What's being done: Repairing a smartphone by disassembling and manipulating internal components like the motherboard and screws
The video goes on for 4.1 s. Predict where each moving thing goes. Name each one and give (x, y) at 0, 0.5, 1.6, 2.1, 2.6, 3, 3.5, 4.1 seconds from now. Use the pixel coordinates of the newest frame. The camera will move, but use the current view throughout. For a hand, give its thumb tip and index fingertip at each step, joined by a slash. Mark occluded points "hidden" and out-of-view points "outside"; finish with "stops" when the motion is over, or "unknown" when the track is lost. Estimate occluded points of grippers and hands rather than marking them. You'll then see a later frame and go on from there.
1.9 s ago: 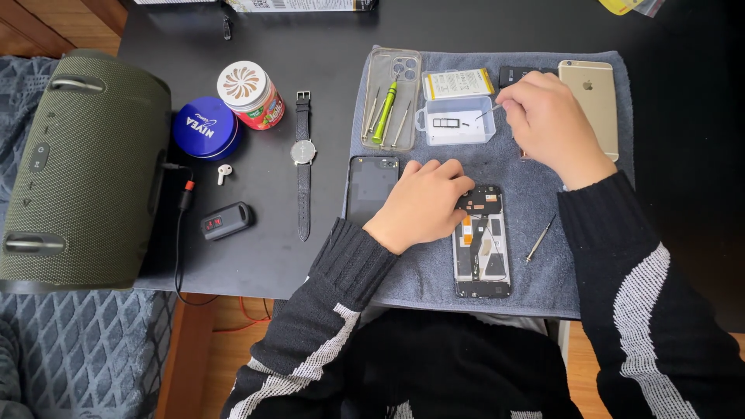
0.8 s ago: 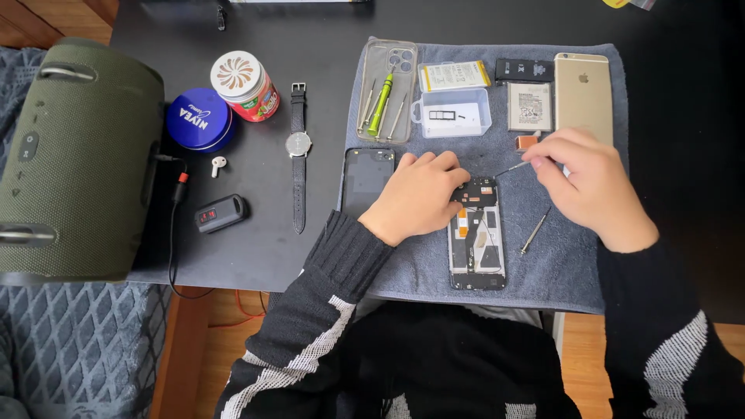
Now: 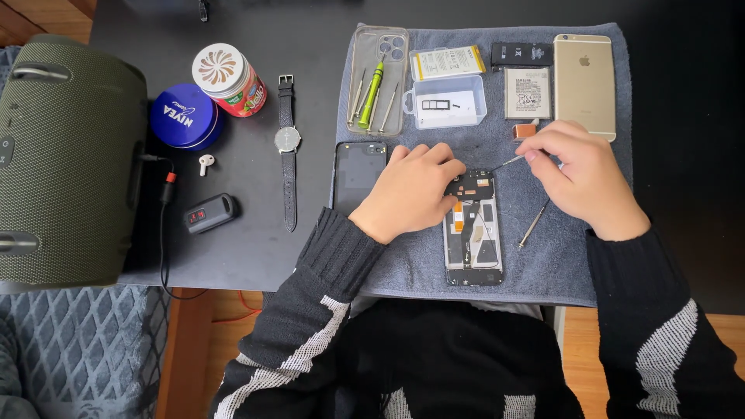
left hand: (451, 196)/(457, 174) (451, 195)/(456, 178) (462, 195)/(471, 185) (484, 187)/(483, 166) (476, 172)/(484, 166) (483, 172)/(489, 165) stops

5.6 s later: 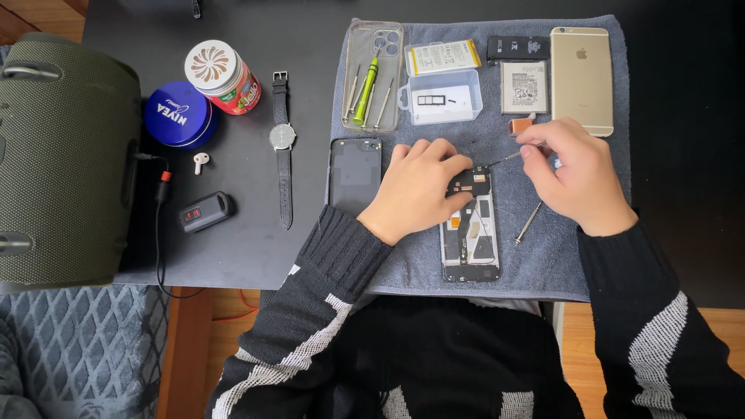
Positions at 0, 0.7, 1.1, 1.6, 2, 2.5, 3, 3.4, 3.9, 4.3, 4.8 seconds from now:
thin silver precision screwdriver: (513, 156) (511, 156) (495, 136) (500, 139) stops
right hand: (529, 147)/(521, 143) (521, 151)/(514, 139) (494, 144)/(500, 121) (500, 141)/(507, 127) (502, 144)/(511, 131) (499, 146)/(507, 133) (502, 141)/(513, 133) (503, 143)/(515, 134) (498, 145)/(511, 135) (498, 146)/(509, 134) (502, 145)/(517, 135)

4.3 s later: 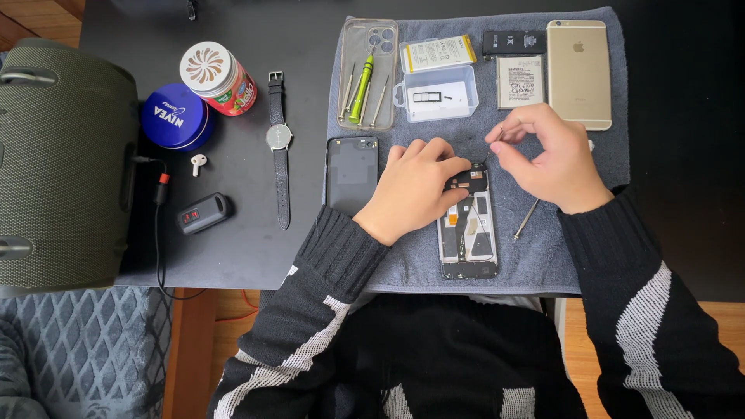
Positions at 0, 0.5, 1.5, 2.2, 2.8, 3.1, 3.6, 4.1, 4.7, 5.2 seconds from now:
thin silver precision screwdriver: (496, 137) (498, 138) (511, 99) (479, 62) (474, 114) (456, 141) stops
left hand: (462, 193)/(464, 170) (462, 193)/(464, 169) (461, 195)/(464, 170) (449, 191)/(435, 174) (438, 190)/(436, 176) (440, 190)/(437, 166) (439, 189)/(435, 158) (439, 188)/(436, 158) (438, 188)/(436, 160) (438, 189)/(439, 164)
right hand: (495, 142)/(506, 129) (499, 140)/(514, 130) (504, 99)/(527, 75) (479, 68)/(493, 51) (476, 110)/(493, 87) (457, 140)/(467, 121) (454, 140)/(465, 124) stops

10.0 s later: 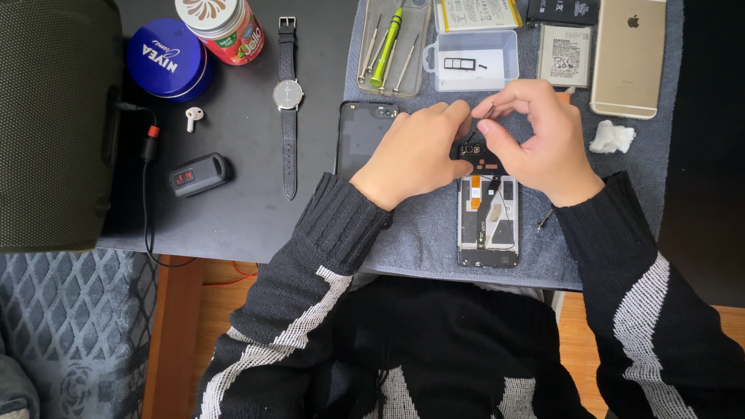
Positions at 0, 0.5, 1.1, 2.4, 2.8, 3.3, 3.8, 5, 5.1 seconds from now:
thin silver precision screwdriver: (482, 119) (483, 119) (483, 120) (482, 122) (483, 121) (535, 58) (465, 19) (542, 81) (531, 105)
right hand: (486, 119)/(499, 102) (482, 119)/(501, 104) (483, 120)/(498, 104) (485, 122)/(497, 110) (486, 120)/(500, 110) (541, 42)/(579, 26) (466, 16)/(484, 4) (547, 61)/(573, 54) (540, 97)/(566, 88)

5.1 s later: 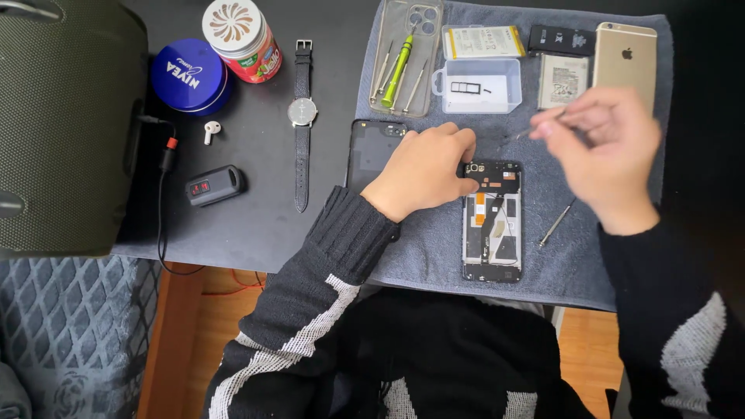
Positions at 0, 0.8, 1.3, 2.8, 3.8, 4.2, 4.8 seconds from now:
thin silver precision screwdriver: (536, 128) (522, 155) (512, 161) (508, 167) (493, 167) stops
left hand: (470, 185)/(460, 165) (466, 194)/(466, 166) (456, 194)/(467, 164) (457, 190)/(466, 165) (457, 192)/(468, 163) (467, 179)/(471, 162) (467, 178)/(470, 161)
right hand: (543, 121)/(568, 114) (524, 153)/(548, 138) (512, 161)/(533, 149) (507, 169)/(528, 159) (493, 170)/(502, 161) stops

